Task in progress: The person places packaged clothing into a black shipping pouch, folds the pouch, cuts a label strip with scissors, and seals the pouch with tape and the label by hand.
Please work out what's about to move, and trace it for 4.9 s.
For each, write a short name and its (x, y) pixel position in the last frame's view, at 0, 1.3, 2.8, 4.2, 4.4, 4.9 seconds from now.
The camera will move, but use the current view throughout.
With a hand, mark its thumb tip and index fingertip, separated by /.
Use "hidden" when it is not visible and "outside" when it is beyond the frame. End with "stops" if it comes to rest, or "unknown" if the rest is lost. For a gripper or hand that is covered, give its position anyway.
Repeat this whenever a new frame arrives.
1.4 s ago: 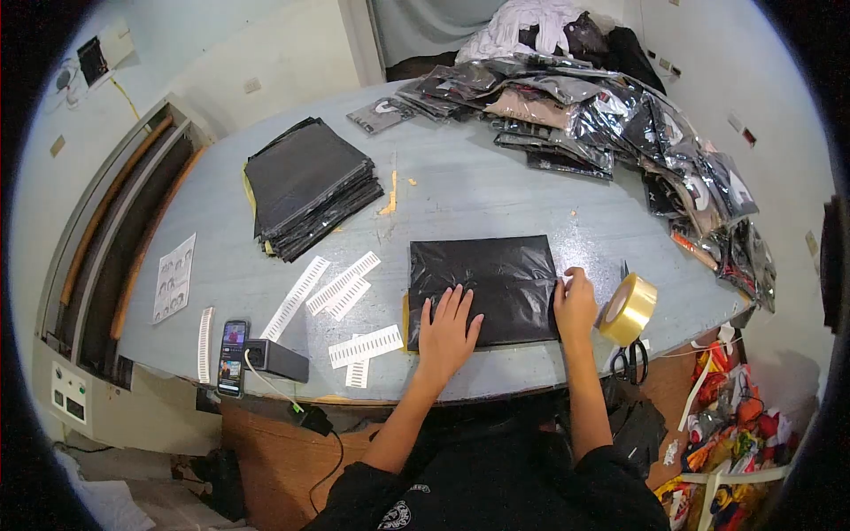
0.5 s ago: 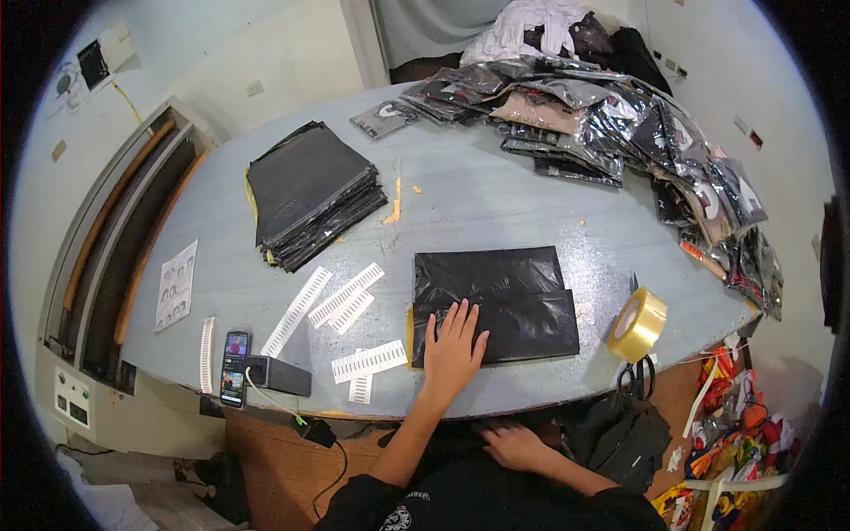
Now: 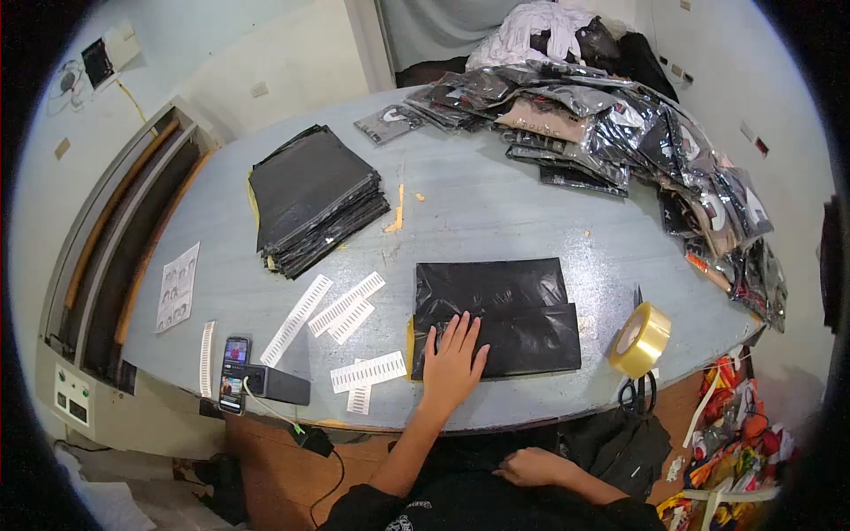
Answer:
black scissors: (639, 372) (639, 372) (640, 380) (472, 424) (485, 418) (483, 416)
longer white label strip: (368, 372) (368, 372) (368, 372) (370, 366) (348, 325) (349, 334)
short white label strip: (359, 394) (359, 394) (359, 394) (359, 394) (359, 394) (360, 376)
left hand: (484, 348)/(476, 320) (488, 346)/(479, 317) (499, 361)/(490, 334) (387, 370)/(381, 351) (368, 345)/(365, 331) (365, 369)/(343, 363)
right hand: (497, 477)/(511, 474) (512, 365)/(510, 349) (656, 388)/(661, 383) (477, 483)/(485, 469) (489, 475)/(500, 457) (487, 473)/(496, 457)

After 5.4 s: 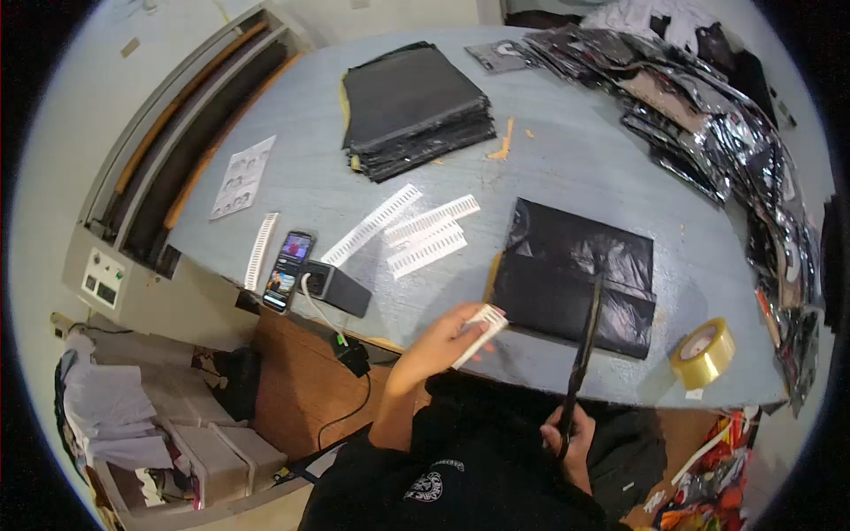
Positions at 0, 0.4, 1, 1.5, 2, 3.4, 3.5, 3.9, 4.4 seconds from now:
black scissors: (576, 378) (607, 350) (616, 345) (568, 374) (551, 385) stops
short white label strip: (479, 335) (538, 379) (537, 359) (519, 337) stops
left hand: (486, 326)/(496, 316) (543, 379)/(554, 339) (550, 371)/(557, 361) (535, 343)/(547, 343) (539, 338)/(553, 332) (544, 338)/(557, 326) stops
right hand: (537, 427)/(550, 423) (560, 385)/(576, 383) (567, 376)/(583, 376) (534, 437)/(548, 421) (524, 453)/(537, 428) (528, 447)/(537, 425) (528, 446)/(538, 425) (525, 444)/(539, 426) (521, 439)/(539, 427)

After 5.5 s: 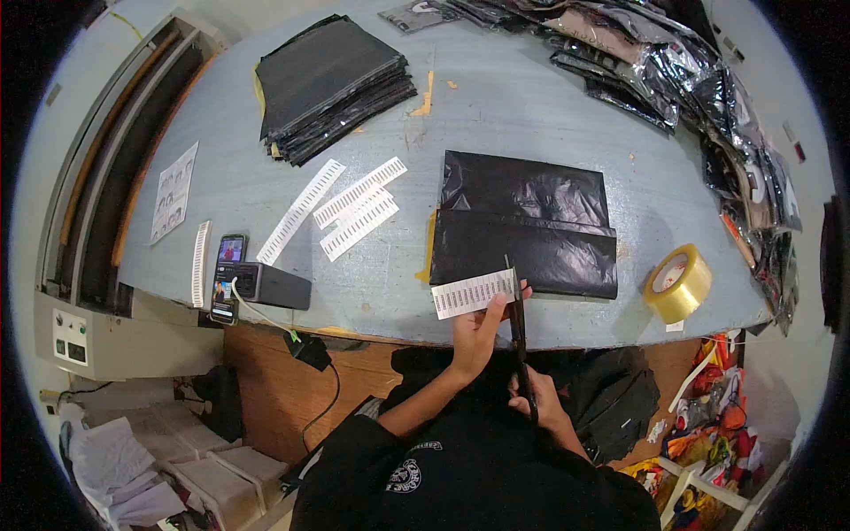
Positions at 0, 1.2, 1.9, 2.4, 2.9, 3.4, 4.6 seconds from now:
black scissors: (519, 348) (518, 346) (519, 343) (604, 313) (633, 315) (631, 310) (637, 284)
short white label strip: (474, 293) (474, 295) (459, 293) (368, 269) stops
tiny narrow white label: hidden hidden hidden (500, 292) (502, 293) (508, 299) (521, 300)
left hand: (500, 297)/(512, 279) (499, 296)/(511, 277) (479, 293)/(498, 279) (379, 275)/(410, 263) (492, 296)/(494, 282) (498, 310)/(498, 302) (502, 333)/(504, 307)
right hand: (501, 403)/(517, 386) (500, 398)/(516, 388) (507, 406)/(524, 393) (575, 362)/(581, 354) (612, 345)/(617, 348) (616, 346)/(636, 347) (621, 332)/(624, 323)

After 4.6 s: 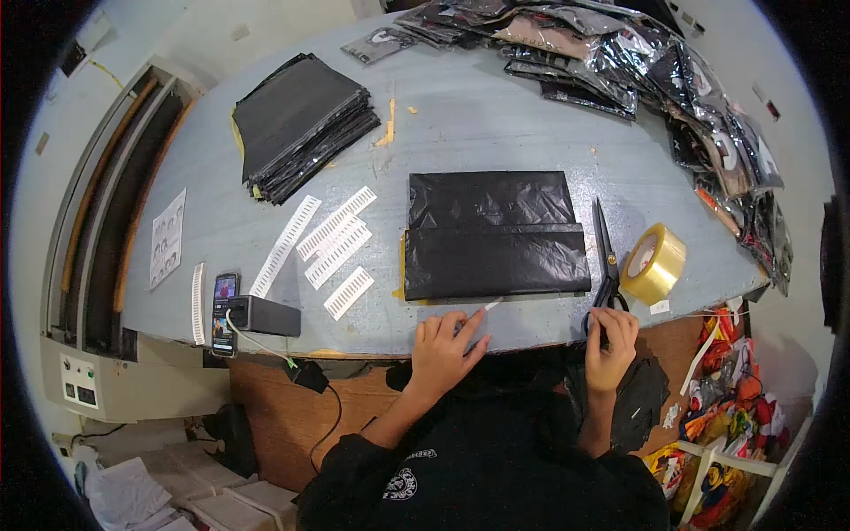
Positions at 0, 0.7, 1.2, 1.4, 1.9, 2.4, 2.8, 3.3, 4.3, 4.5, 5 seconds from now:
roll of clear packing tape: (652, 263) (652, 263) (652, 263) (652, 263) (652, 263) (652, 263) (652, 263) (652, 263) (523, 341) (510, 348) (513, 361)
tiny narrow white label: (493, 304) (507, 350) (513, 349) (515, 351) (508, 353) (510, 356) (527, 350) (526, 366) (521, 400) (504, 404) (602, 355)
left hand: (480, 337)/(478, 313) (491, 358)/(489, 350) (493, 357)/(490, 352) (496, 356)/(492, 352) (493, 352)/(488, 350) (497, 354)/(491, 353) (514, 366)/(513, 350) (533, 364)/(531, 355) (521, 368)/(512, 327) (505, 361)/(510, 341) (509, 371)/(524, 363)
right hand: (597, 321)/(598, 312) (521, 358)/(524, 343) (527, 348)/(528, 340) (533, 348)/(535, 338) (523, 360)/(524, 346) (528, 358)/(531, 350) (535, 355)/(539, 348) (593, 339)/(600, 336) (530, 402)/(535, 391) (516, 411)/(519, 401) (614, 342)/(609, 345)

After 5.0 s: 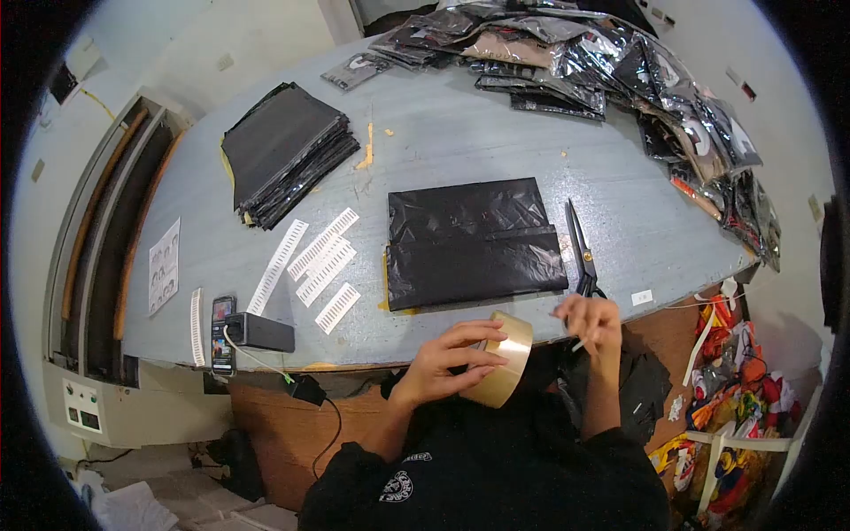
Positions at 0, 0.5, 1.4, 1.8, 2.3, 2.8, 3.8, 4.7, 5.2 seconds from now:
roll of clear packing tape: (494, 360) (495, 366) (496, 342) (495, 345) (491, 358) (498, 362) (492, 381) (474, 350) (472, 343)
tiny narrow white label: (579, 345) (505, 303) (491, 381) (482, 417) (507, 420) (489, 396) (483, 437) (483, 411) (483, 395)
left hand: (488, 367)/(501, 358) (490, 361)/(482, 307) (481, 344)/(482, 336) (479, 341)/(478, 338) (461, 308)/(463, 307) (477, 325)/(480, 324) (473, 335)/(471, 315) (452, 331)/(436, 285) (447, 323)/(455, 291)
right hand: (590, 332)/(587, 335) (507, 306)/(506, 312) (541, 387)/(549, 377) (490, 408)/(502, 404) (515, 418)/(522, 412) (506, 399)/(504, 392) (495, 431)/(494, 431) (484, 396)/(475, 391) (497, 402)/(495, 393)

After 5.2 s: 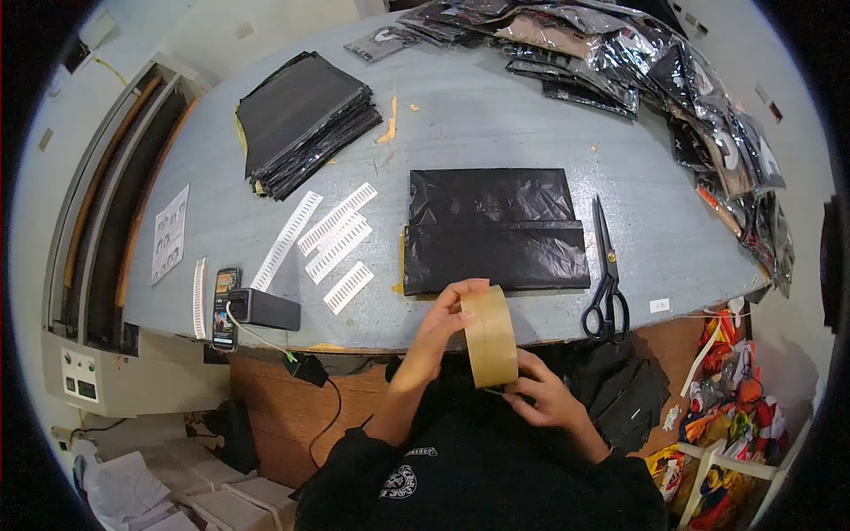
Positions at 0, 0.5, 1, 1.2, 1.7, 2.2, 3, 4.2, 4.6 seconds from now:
tiny narrow white label: (494, 392) (506, 382) (532, 322) (531, 314) (512, 306) (509, 301) (532, 325) (519, 354) (521, 354)
left hand: (467, 315)/(477, 282) (471, 327)/(476, 288) (475, 336)/(491, 303) (480, 337)/(495, 301) (478, 341)/(496, 307) (479, 342)/(495, 303) (475, 337)/(488, 300) (473, 338)/(489, 305) (469, 341)/(485, 304)
right hand: (508, 400)/(507, 391) (520, 383)/(520, 374) (550, 321)/(551, 323) (550, 317)/(551, 319) (528, 307)/(529, 308) (523, 305)/(526, 304) (552, 317)/(547, 325) (540, 349)/(542, 353) (542, 347)/(543, 351)

